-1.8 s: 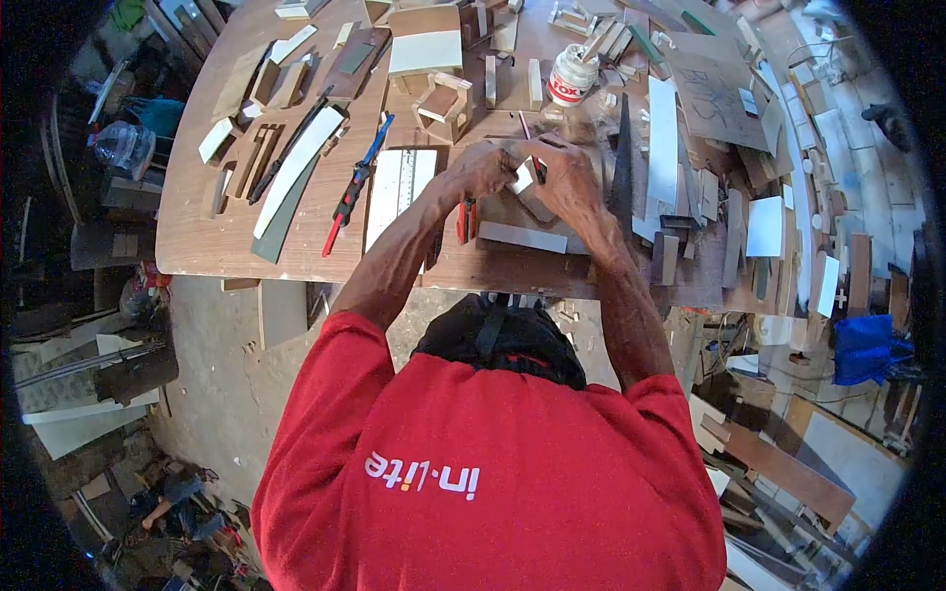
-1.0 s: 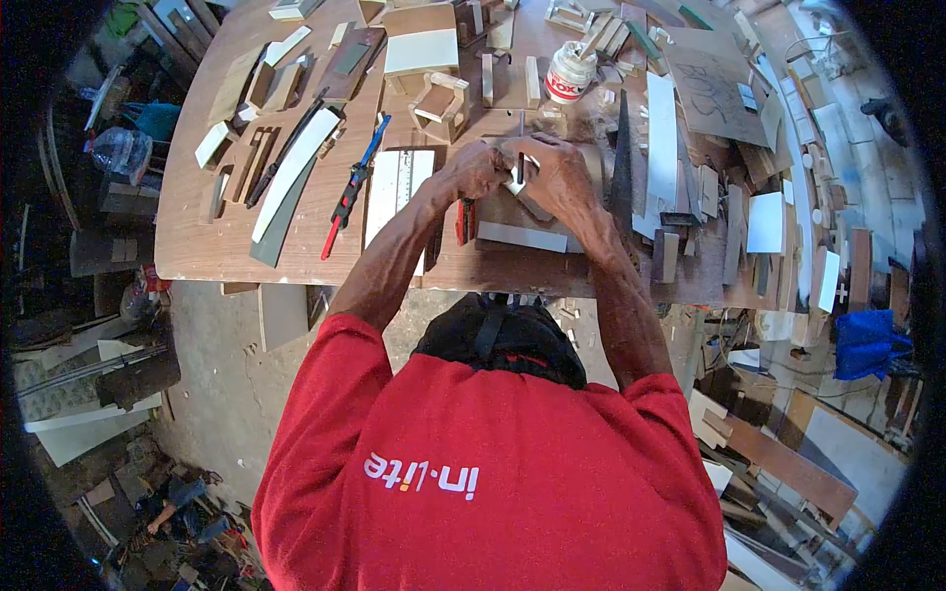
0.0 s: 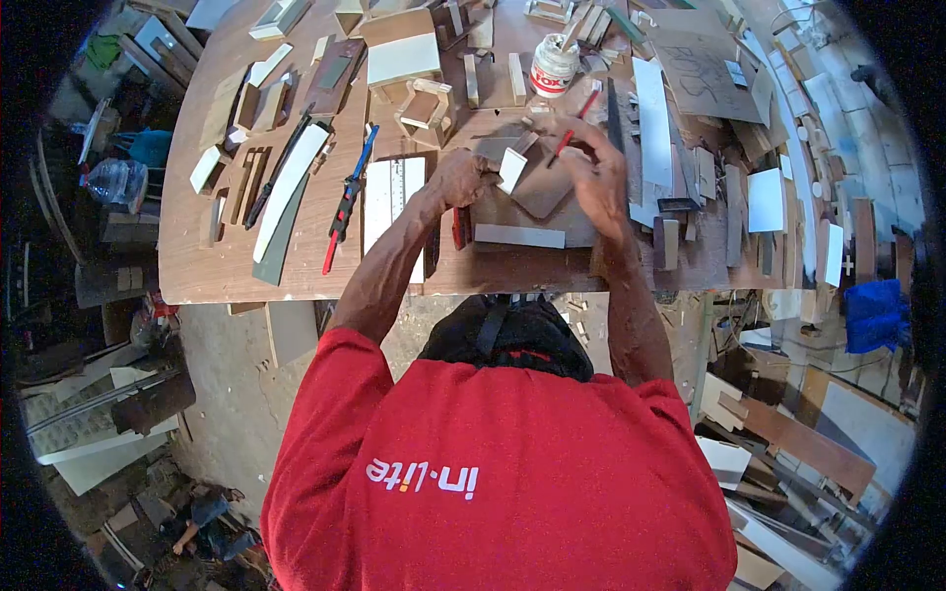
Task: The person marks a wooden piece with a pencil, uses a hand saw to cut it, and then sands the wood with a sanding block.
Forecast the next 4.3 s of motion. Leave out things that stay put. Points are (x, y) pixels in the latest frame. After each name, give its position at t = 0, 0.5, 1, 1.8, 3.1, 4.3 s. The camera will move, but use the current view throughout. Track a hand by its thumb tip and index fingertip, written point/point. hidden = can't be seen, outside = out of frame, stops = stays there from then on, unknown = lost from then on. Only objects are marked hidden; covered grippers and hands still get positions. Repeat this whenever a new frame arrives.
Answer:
red pencil: (572, 127) (636, 179) (609, 192) (614, 196) (621, 205) (610, 207)
white-faced wooden strip: (510, 170) (526, 166) (554, 182) (561, 193) (568, 190) (573, 190)
left hand: (498, 180)/(502, 177) (507, 178)/(513, 176) (539, 201)/(539, 196) (561, 198)/(540, 205) (558, 228)/(573, 156) (549, 247)/(556, 207)
right hand: (564, 154)/(560, 128) (628, 186)/(630, 171) (603, 195)/(600, 200) (615, 202)/(607, 198) (618, 201)/(616, 186) (597, 210)/(602, 193)

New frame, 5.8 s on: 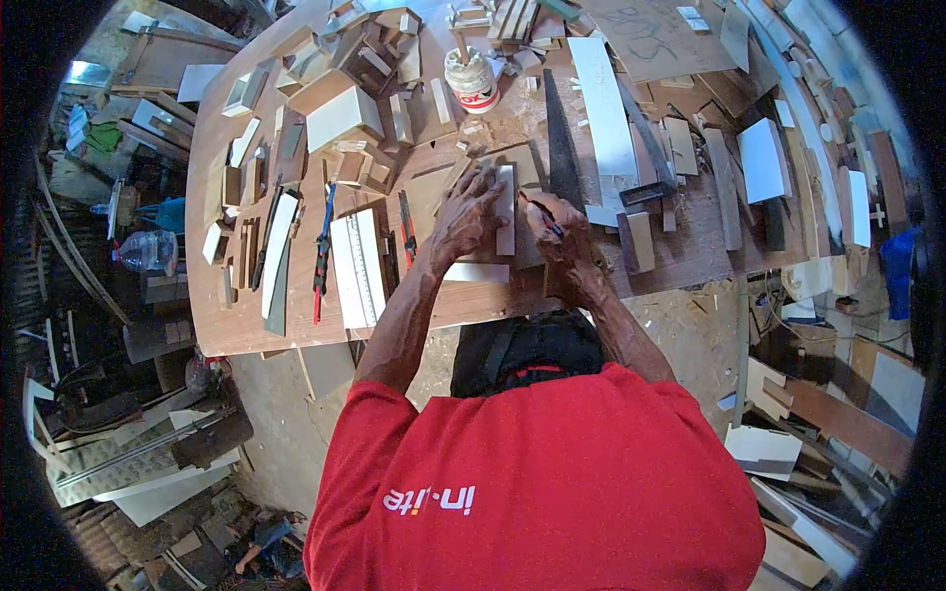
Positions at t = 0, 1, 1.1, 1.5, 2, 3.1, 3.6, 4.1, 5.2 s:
red pencil: (541, 216) (537, 212) (537, 212) (541, 210) (542, 224) (518, 211) (514, 216) (514, 223) (516, 228)
white-faced wooden strip: (506, 210) (506, 211) (506, 211) (505, 212) (506, 211) (493, 215) (465, 224) (466, 231) (470, 236)
right hand: (535, 209)/(533, 195) (532, 209)/(532, 199) (530, 211)/(529, 198) (530, 200)/(529, 196) (532, 212)/(529, 205) (514, 229)/(506, 203) (517, 227)/(498, 210) (513, 232)/(499, 216) (517, 240)/(501, 223)

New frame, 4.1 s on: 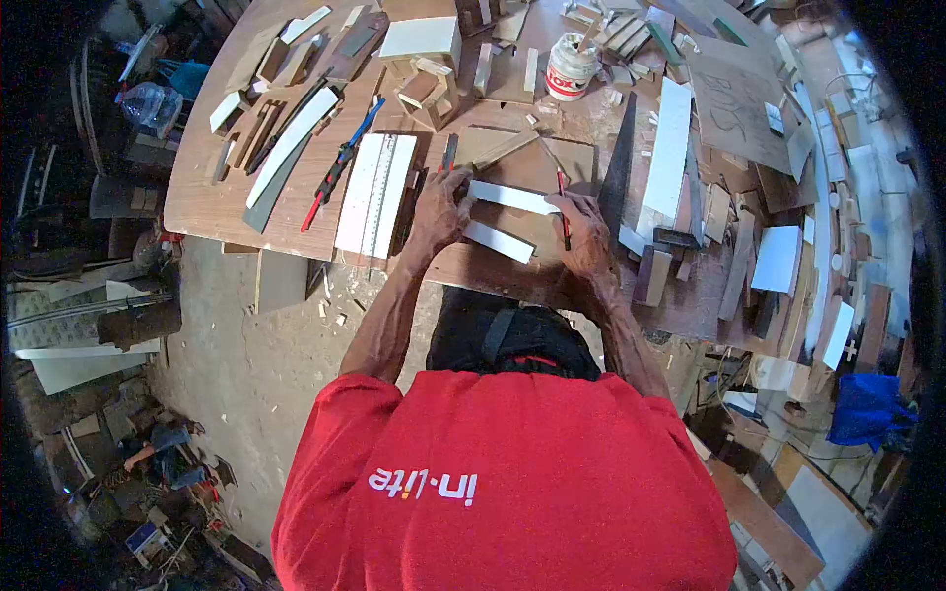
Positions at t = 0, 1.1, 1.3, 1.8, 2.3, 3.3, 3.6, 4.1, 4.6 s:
red pencil: (565, 211) (564, 216) (564, 216) (588, 213) (572, 218) (575, 221) (588, 227) (567, 236) (543, 226)
white-faced wooden strip: (513, 198) (514, 204) (514, 204) (521, 207) stops
left hand: (471, 199)/(468, 175) (471, 206)/(471, 182) (472, 207)/(471, 180) (481, 208)/(492, 178) (477, 206)/(492, 187) (484, 208)/(494, 185) (517, 205)/(503, 185) (514, 201)/(511, 181) (512, 201)/(512, 179)
right hand: (560, 219)/(554, 198) (559, 228)/(553, 205) (557, 229)/(553, 204) (576, 222)/(579, 197) (561, 232)/(562, 205) (563, 234)/(566, 207) (579, 224)/(581, 209) (563, 231)/(558, 221) (534, 228)/(531, 216)

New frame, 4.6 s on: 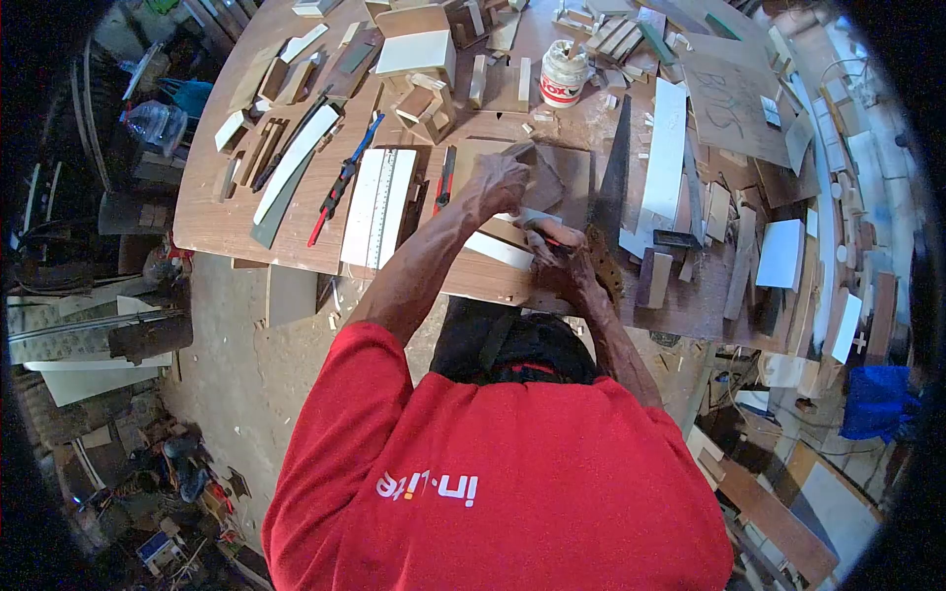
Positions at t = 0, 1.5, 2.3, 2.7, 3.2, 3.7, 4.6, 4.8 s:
red pencil: (541, 233) (572, 250) (609, 244) (596, 204) (590, 204) stops
white-faced wooden strip: (525, 219) (526, 219) (540, 199) (532, 206) stops
left hand: (511, 210)/(510, 188) (511, 208)/(506, 193) (533, 212)/(526, 196) (510, 235)/(504, 199) (506, 237)/(498, 215) stops
right hand: (533, 236)/(529, 224) (554, 243)/(550, 234) (603, 235)/(598, 226) (586, 206)/(588, 190) (580, 214)/(582, 189) stops

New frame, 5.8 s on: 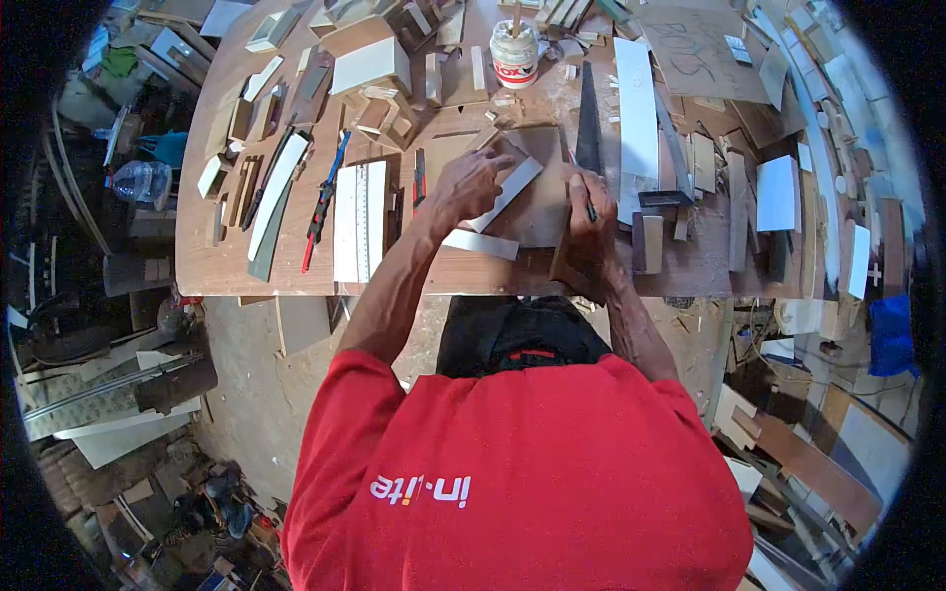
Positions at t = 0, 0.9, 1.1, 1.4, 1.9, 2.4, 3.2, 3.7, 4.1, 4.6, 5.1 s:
red pencil: (585, 197) (559, 211) (556, 210) (553, 211) (554, 208) (550, 206) (527, 227) (579, 174) (576, 225) (543, 241) (576, 245)
white-faced wooden strip: (506, 194) (506, 194) (507, 194) (505, 195) (505, 194) (505, 194) (502, 195) (502, 195) (514, 173) (527, 195) (563, 203)
left hand: (498, 193)/(509, 164) (496, 203)/(522, 171) (496, 202)/(522, 172) (497, 203)/(521, 173) (497, 199)/(519, 173) (494, 201)/(519, 170) (492, 198)/(516, 174) (495, 198)/(515, 176) (513, 189)/(499, 140) (510, 193)/(489, 155) (469, 172)/(461, 158)
right hand: (574, 184)/(571, 167) (554, 204)/(549, 195) (549, 201)/(544, 194) (544, 197)/(539, 188) (543, 190)/(538, 184) (540, 188)/(535, 183) (516, 216)/(510, 215) (570, 161)/(554, 164) (571, 198)/(561, 193) (523, 223)/(534, 209) (559, 231)/(569, 221)

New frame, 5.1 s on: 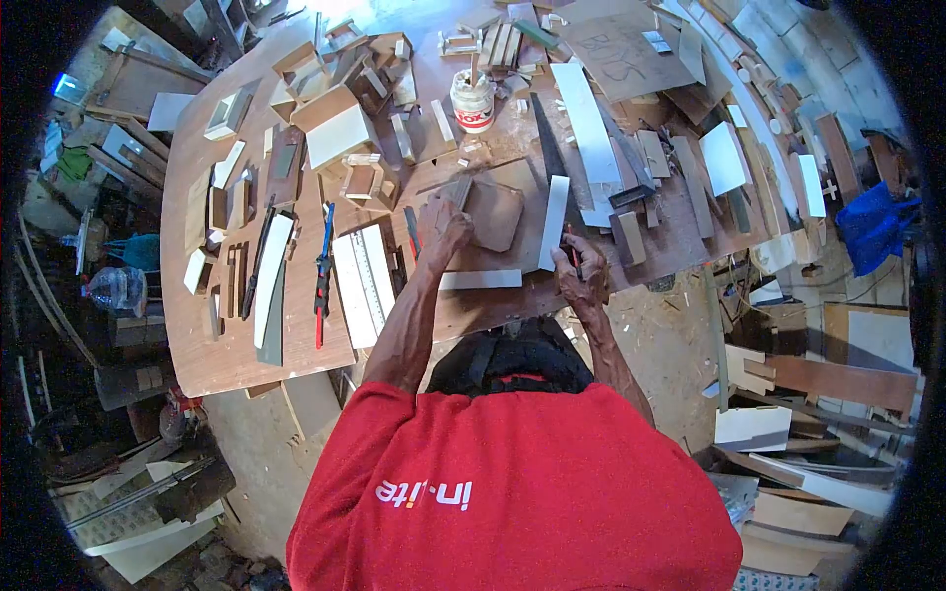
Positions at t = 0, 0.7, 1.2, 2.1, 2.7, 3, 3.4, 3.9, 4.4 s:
red pencil: (573, 256) (579, 247) (575, 241) (522, 217) (532, 203) (526, 204) (516, 212) (525, 199) (526, 194)
white-faced wooden strip: (553, 223) (557, 217) (554, 213) (504, 223) (494, 211) (492, 210) (488, 209) (484, 204) (494, 196)
brown wooden panel with raised rail: (485, 213) (479, 213) (473, 216) (449, 205) (428, 223) (430, 222) (431, 219) (437, 224) (449, 214)
left hand: (458, 218)/(447, 207) (466, 222)/(449, 217) (452, 218)/(441, 211) (444, 235)/(431, 214) (426, 244)/(427, 238) (426, 244)/(425, 234) (429, 240)/(432, 232) (432, 240)/(408, 242) (442, 239)/(394, 232)
right hand: (556, 248)/(561, 237) (562, 241)/(565, 230) (561, 238)/(563, 228) (511, 223)/(508, 207) (528, 213)/(523, 194) (530, 215)/(519, 198) (503, 223)/(502, 209) (500, 233)/(503, 218) (512, 218)/(517, 211)

